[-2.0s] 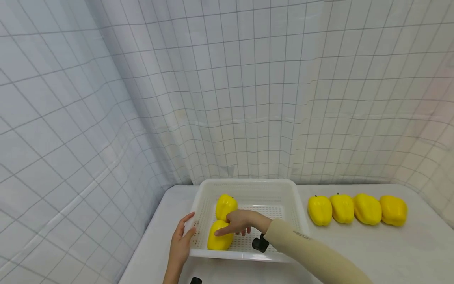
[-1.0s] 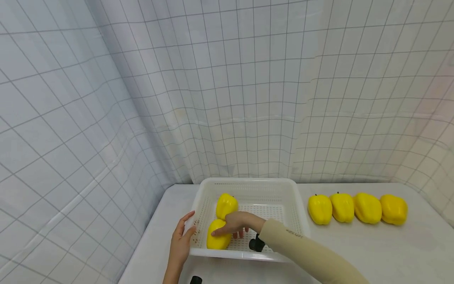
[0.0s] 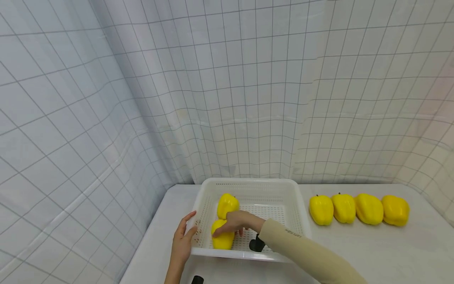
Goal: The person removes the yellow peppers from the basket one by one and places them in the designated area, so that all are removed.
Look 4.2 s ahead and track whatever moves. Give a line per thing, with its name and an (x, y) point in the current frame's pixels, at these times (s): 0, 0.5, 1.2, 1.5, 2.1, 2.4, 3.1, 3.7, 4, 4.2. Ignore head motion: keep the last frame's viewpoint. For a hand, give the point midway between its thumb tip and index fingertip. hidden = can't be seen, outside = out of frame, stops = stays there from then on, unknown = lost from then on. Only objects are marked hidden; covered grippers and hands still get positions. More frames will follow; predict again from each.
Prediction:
yellow bell pepper: (223, 235) (228, 234) (232, 226) (235, 221) (241, 210) (247, 205) (270, 200) (300, 206) (318, 210) (326, 215)
right hand: (214, 231) (218, 230) (222, 219) (224, 215) (231, 204) (236, 199) (260, 192) (290, 196) (309, 200) (319, 206)

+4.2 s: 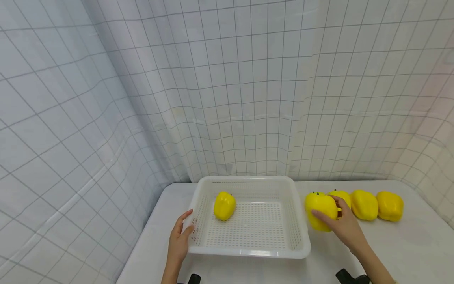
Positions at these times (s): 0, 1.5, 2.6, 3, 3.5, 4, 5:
yellow bell pepper: (321, 212) (330, 236) stops
right hand: (315, 203) (323, 225) (325, 220) (327, 212) (315, 200) (291, 186) (243, 189)

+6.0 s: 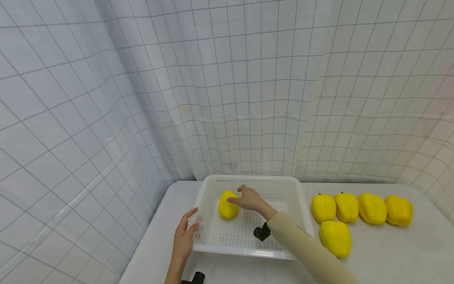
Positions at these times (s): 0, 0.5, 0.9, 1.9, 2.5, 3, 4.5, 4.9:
yellow bell pepper: (229, 205) (228, 205) (228, 205) (232, 211) (239, 213) (240, 209) (268, 190) (289, 193)
right hand: (226, 196) (220, 198) (222, 196) (222, 205) (227, 207) (228, 202) (261, 183) (283, 186)

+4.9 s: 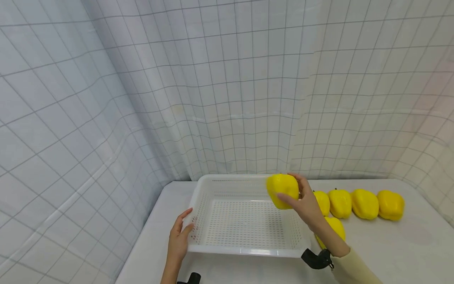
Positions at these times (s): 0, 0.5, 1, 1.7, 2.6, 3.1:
yellow bell pepper: (282, 191) (316, 195) (345, 200) (357, 221) (358, 233) (356, 232)
right hand: (277, 184) (310, 187) (340, 193) (354, 212) (354, 223) (353, 223)

